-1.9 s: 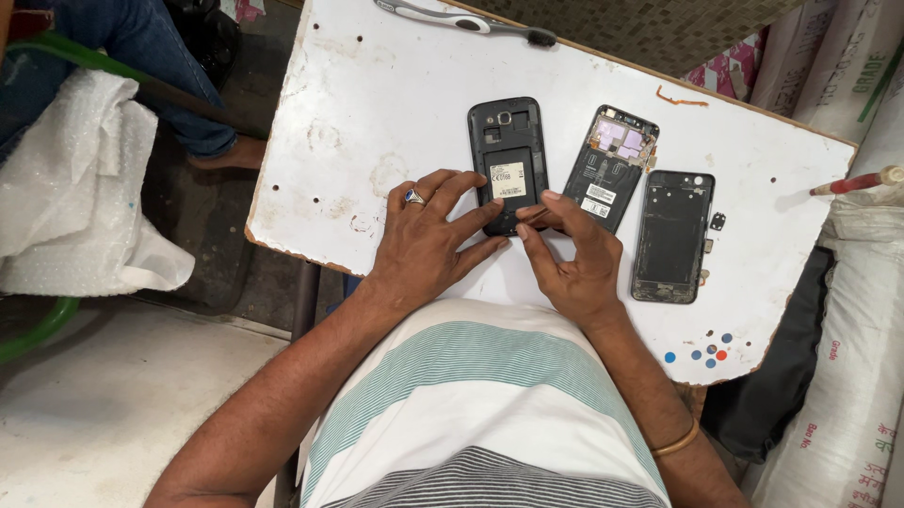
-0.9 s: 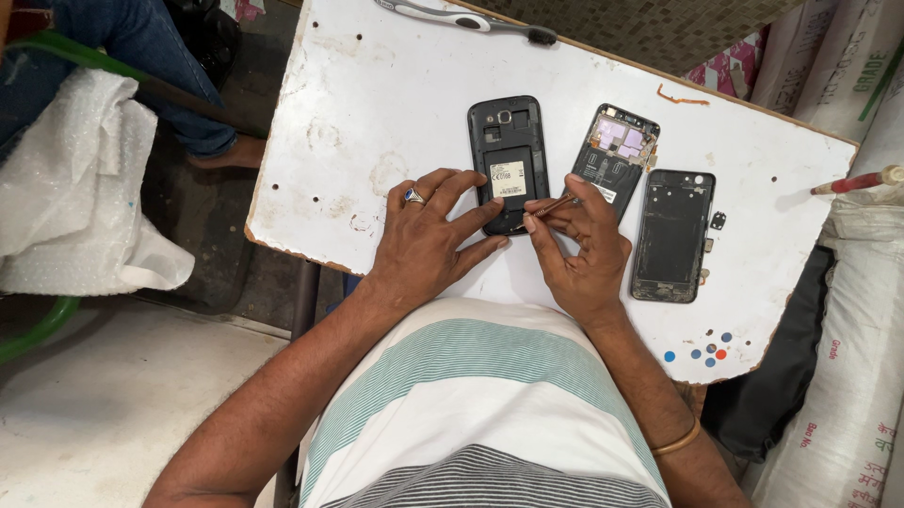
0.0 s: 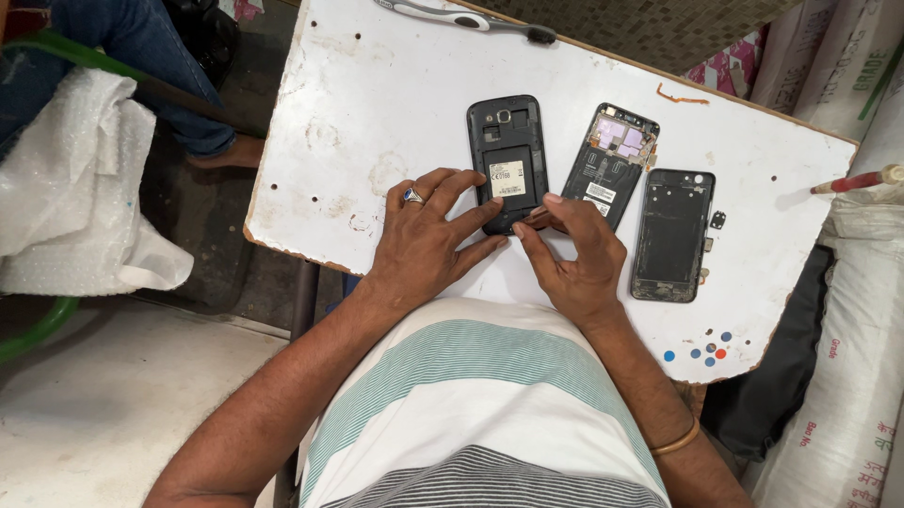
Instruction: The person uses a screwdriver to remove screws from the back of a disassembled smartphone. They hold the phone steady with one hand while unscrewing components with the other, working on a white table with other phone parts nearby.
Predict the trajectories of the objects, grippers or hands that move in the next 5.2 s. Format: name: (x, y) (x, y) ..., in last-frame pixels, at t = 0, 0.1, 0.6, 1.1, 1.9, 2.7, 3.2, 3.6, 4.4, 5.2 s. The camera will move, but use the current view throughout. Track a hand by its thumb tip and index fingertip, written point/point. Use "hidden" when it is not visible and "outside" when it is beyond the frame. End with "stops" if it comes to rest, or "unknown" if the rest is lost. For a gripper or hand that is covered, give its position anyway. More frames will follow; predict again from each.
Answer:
right hand: (519, 230)/(547, 195) (521, 229)/(548, 195) (523, 228)/(554, 192) (523, 229)/(549, 194) (520, 228)/(552, 185) (527, 225)/(567, 178) (529, 229)/(563, 184) (517, 236)/(548, 196) stops

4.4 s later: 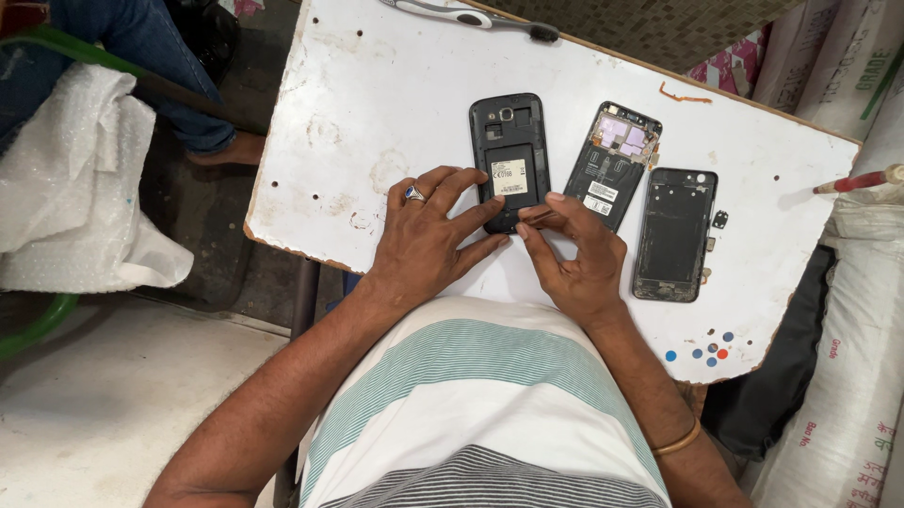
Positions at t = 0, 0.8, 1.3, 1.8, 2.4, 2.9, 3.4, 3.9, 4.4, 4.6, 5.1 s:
small copper-colored screwdriver: (538, 216) (536, 215) (580, 205) (560, 210) (557, 213) (546, 221) (543, 223) (547, 221) (552, 216) stops
right hand: (524, 228)/(551, 191) (514, 233)/(549, 191) (565, 217)/(620, 168) (544, 224)/(585, 176) (542, 225)/(583, 180) (532, 233)/(561, 202) (533, 234)/(561, 200) (539, 234)/(566, 196) (534, 232)/(575, 190) stops

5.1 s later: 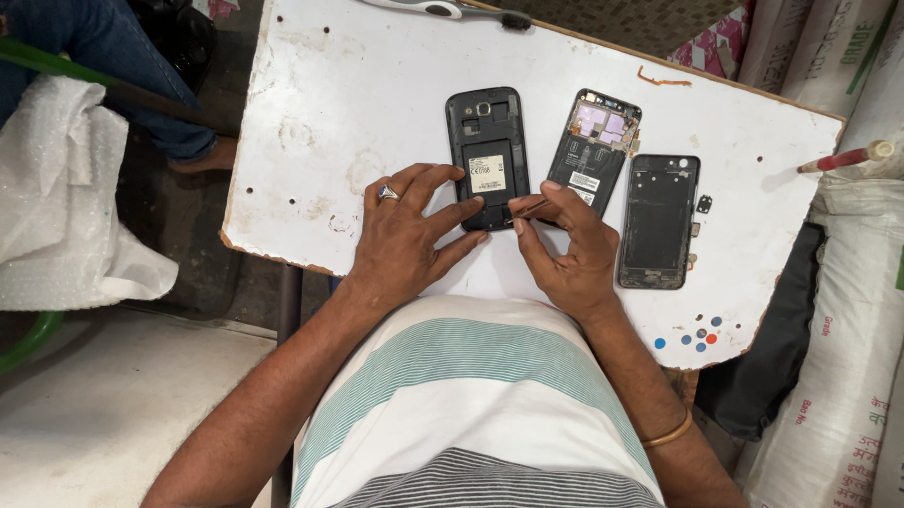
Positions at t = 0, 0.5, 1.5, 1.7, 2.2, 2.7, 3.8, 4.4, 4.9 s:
black smartphone with open back and empty battery bay: (487, 158) (488, 157) (487, 159) (487, 158) (485, 158) (486, 159) (483, 160) (471, 181) (483, 190)
small copper-colored screwdriver: (531, 207) (530, 207) (535, 204) (546, 200) (540, 200) (536, 205) (568, 195) (583, 207) (559, 219)
left hand: (482, 246)/(476, 214) (480, 245)/(475, 214) (481, 245)/(475, 214) (480, 246)/(474, 214) (479, 246)/(474, 214) (480, 245)/(474, 215) (478, 245)/(472, 215) (482, 271)/(467, 226) (484, 256)/(475, 235)
right hand: (517, 222)/(545, 179) (511, 227)/(546, 182) (517, 218)/(554, 171) (529, 213)/(578, 163) (524, 215)/(564, 165) (523, 215)/(555, 172) (551, 205)/(603, 161) (560, 212)/(552, 195) (537, 233)/(532, 216)

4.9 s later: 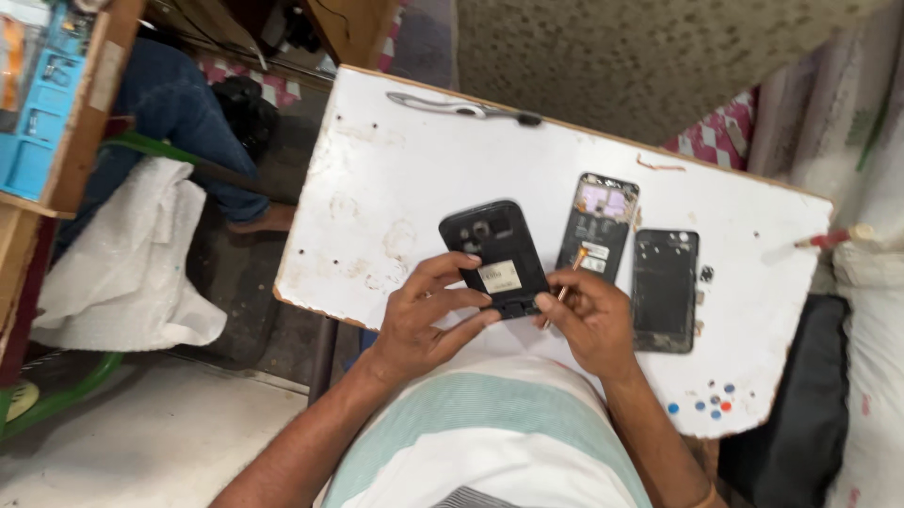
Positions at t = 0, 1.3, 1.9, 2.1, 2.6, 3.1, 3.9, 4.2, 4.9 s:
black smartphone with open back and empty battery bay: (494, 261) (527, 256) (484, 263) (503, 250) (513, 229) (492, 230) (499, 220) (509, 223) (509, 227)
small copper-colored screwdriver: (564, 286) (581, 292) (552, 293) (561, 293) (565, 297) (569, 305) (604, 285) (596, 280) (569, 277)
left hand: (494, 319)/(486, 301) (506, 133)/(492, 99) (442, 183)/(450, 164) (455, 229)/(522, 223) (475, 182)/(564, 209) (447, 180)/(542, 216) (449, 183)/(541, 208) (464, 194)/(550, 201) (467, 197)/(551, 210)
right hand: (544, 299)/(540, 284) (569, 296)/(564, 281) (537, 302)/(528, 292) (543, 299)/(537, 283) (547, 300)/(546, 279) (552, 302)/(544, 295) (597, 290)/(660, 258) (614, 277)/(638, 242) (581, 276)/(591, 252)

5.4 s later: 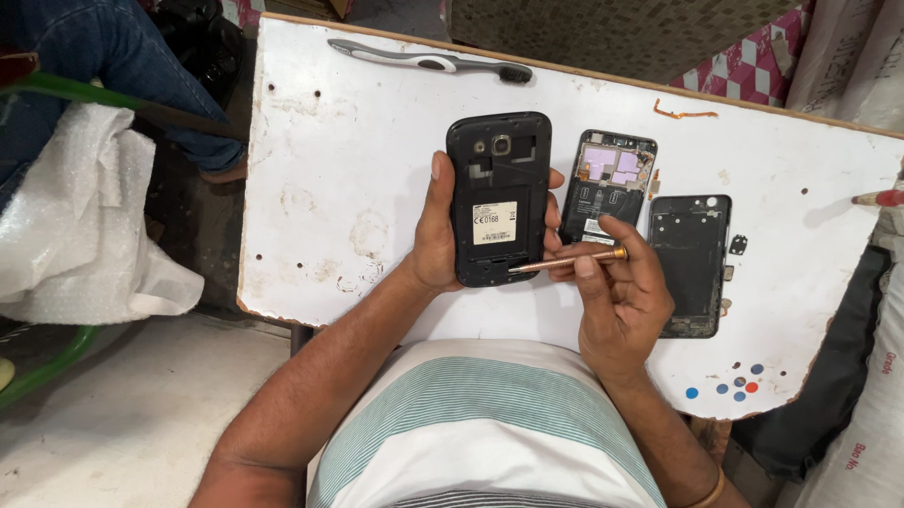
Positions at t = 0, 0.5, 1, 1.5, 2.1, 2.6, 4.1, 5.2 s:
black smartphone with open back and empty battery bay: (497, 199) (491, 196) (508, 206) (495, 190) (468, 176) (467, 177) (483, 188) (503, 196)
small copper-colored screwdriver: (569, 261) (574, 276) (567, 261) (563, 291) (569, 300) (546, 307) (582, 305) (543, 304)
left hand: (433, 158)/(553, 175) (427, 164)/(547, 165) (455, 164)/(565, 181) (437, 163)/(544, 164) (388, 145)/(511, 139) (386, 148)/(508, 138) (436, 169)/(524, 141) (491, 223)/(538, 153)
right hand: (585, 260)/(603, 222) (587, 277)/(615, 245) (581, 256)/(591, 219) (564, 292)/(576, 274) (565, 322)/(571, 300) (540, 323)/(546, 310) (573, 309)/(564, 280) (550, 325)/(537, 293)

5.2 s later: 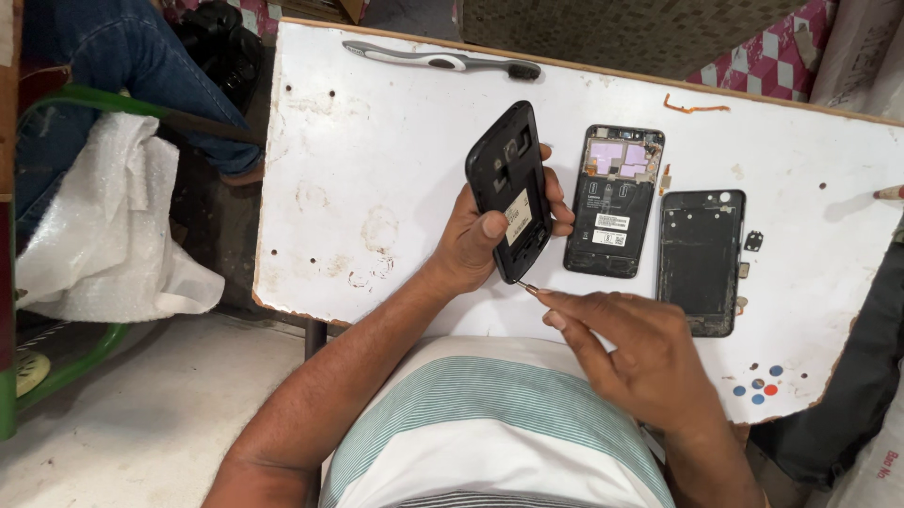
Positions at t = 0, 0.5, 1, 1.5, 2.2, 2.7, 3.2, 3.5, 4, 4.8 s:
black smartphone with open back and empty battery bay: (510, 192) (491, 177) (489, 186) (492, 189) (491, 199) (485, 202) (511, 214) (520, 216) (528, 220) (478, 188)
small copper-colored screwdriver: (552, 301) (551, 293) (592, 299) (579, 299) (583, 269) (517, 314) stops
left hand: (496, 219)/(546, 147) (494, 196)/(511, 133) (504, 214)/(508, 149) (510, 220)/(509, 149) (502, 220)/(509, 151) (464, 210)/(504, 142) (522, 266)/(531, 158) (537, 267)/(538, 162) (543, 265)/(556, 168) (415, 148)/(535, 142)
right hand: (560, 322)/(546, 290) (559, 316)/(553, 291) (583, 306)/(577, 280) (581, 322)/(573, 296) (580, 296)/(573, 272) (525, 331)/(541, 283) (539, 288)/(539, 266) (538, 293)/(543, 279) (531, 299)/(550, 295) (541, 277)/(547, 266)

